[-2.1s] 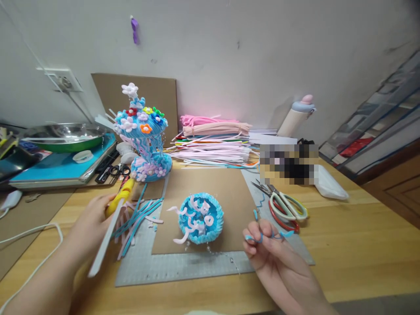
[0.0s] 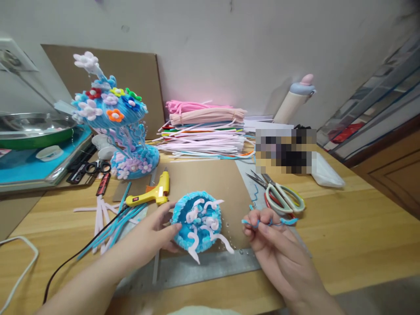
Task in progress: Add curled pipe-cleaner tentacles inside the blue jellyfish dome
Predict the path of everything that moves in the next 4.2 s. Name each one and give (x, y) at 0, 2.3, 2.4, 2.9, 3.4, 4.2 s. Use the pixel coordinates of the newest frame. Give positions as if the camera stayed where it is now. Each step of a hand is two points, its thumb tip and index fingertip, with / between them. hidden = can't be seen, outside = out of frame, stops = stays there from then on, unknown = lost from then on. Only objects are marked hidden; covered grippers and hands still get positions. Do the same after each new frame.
blue jellyfish dome with curled tentacles: (196, 222) hidden (198, 221) (192, 222) (187, 217) (188, 210)
curled blue pipe-cleaner tentacle: (269, 223) (266, 223) (267, 223) (258, 222) (249, 232) (236, 214)
right hand: (258, 222)/(263, 225) (241, 222)/(244, 222) (241, 223)/(244, 222) (233, 223)/(237, 222) (219, 230)/(221, 232) (213, 213)/(219, 214)

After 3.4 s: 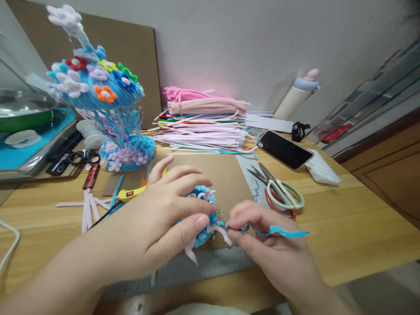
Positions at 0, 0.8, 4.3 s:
curled blue pipe-cleaner tentacle: (264, 233) (245, 211) (270, 229)
left hand: (207, 216)/(215, 227) (187, 224)/(208, 221) (207, 221)/(227, 222)
right hand: (228, 229)/(232, 232) (219, 211)/(225, 211) (267, 231)/(271, 228)

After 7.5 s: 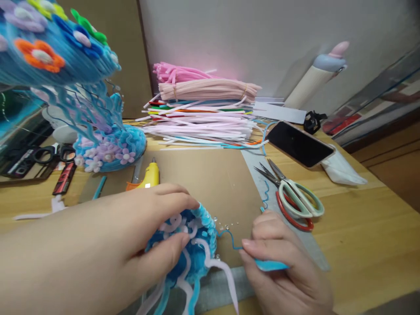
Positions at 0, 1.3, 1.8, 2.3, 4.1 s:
blue jellyfish dome with curled tentacles: hidden (181, 246) (177, 247) (178, 247) (184, 269)
curled blue pipe-cleaner tentacle: (247, 250) (224, 249) (221, 250) (217, 251) (219, 240)
right hand: (243, 246)/(243, 251) (220, 244)/(216, 243) (219, 244)/(212, 243) (216, 245)/(206, 245) (215, 234)/(210, 239)

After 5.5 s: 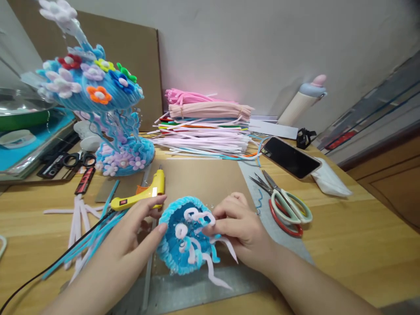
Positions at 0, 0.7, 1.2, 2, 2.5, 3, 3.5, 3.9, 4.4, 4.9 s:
blue jellyfish dome with curled tentacles: (185, 235) (185, 235) (188, 239) (182, 257) (182, 259) (183, 260) stops
curled blue pipe-cleaner tentacle: (214, 237) (213, 238) (215, 235) (206, 253) (204, 261) (204, 271) (204, 268) (199, 261) (203, 248) (200, 262)
left hand: (169, 219)/(168, 200) (172, 230)/(176, 203) (171, 218)/(176, 205) (171, 223)/(182, 213) unknown
right hand: (210, 233)/(204, 234) (214, 229)/(208, 236) (212, 233)/(205, 224) (221, 251)/(205, 256) (220, 253)/(203, 259) (220, 259)/(205, 265) (205, 260)/(203, 261) (202, 255)/(200, 258) (204, 250)/(204, 253) (203, 267)/(202, 262)

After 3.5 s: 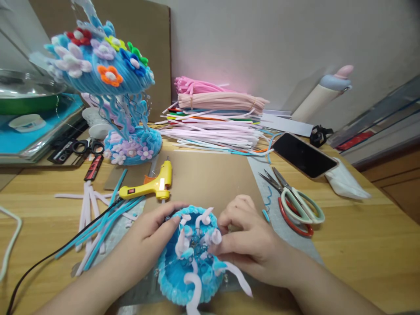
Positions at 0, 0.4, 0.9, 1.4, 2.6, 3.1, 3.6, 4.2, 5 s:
curled blue pipe-cleaner tentacle: (214, 260) (208, 253) (212, 241) (210, 255) (200, 253) (200, 254) (196, 251) (201, 254) (203, 253)
left hand: (182, 215)/(192, 209) (184, 215)/(194, 208) (185, 216)/(195, 207) (184, 216)/(194, 210) (183, 217)/(193, 210) (183, 217)/(193, 210) (182, 213)/(184, 204) stops
right hand: (215, 253)/(212, 253) (211, 247)/(209, 250) (213, 243)/(213, 245) (214, 260)/(212, 254) (221, 260)/(209, 252) (219, 262)/(209, 254) (222, 258)/(207, 251) (224, 255)/(208, 252) (225, 253)/(208, 251)

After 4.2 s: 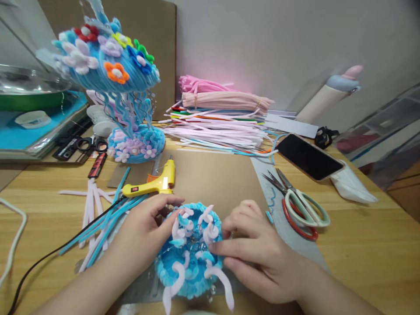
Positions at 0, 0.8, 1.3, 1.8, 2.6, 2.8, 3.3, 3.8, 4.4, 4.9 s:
blue jellyfish dome with curled tentacles: (189, 250) (189, 250) (190, 250) (193, 264) (233, 173) (223, 183) (218, 192) (215, 196) (210, 204) (208, 205)
right hand: (229, 256)/(212, 253) (229, 255)/(212, 252) (232, 255)/(216, 249) (230, 222)/(209, 215) (253, 175)/(238, 165) (247, 184)/(229, 175) (237, 187)/(216, 184) (234, 189)/(213, 186) (228, 196)/(211, 189) (229, 189)/(204, 196)

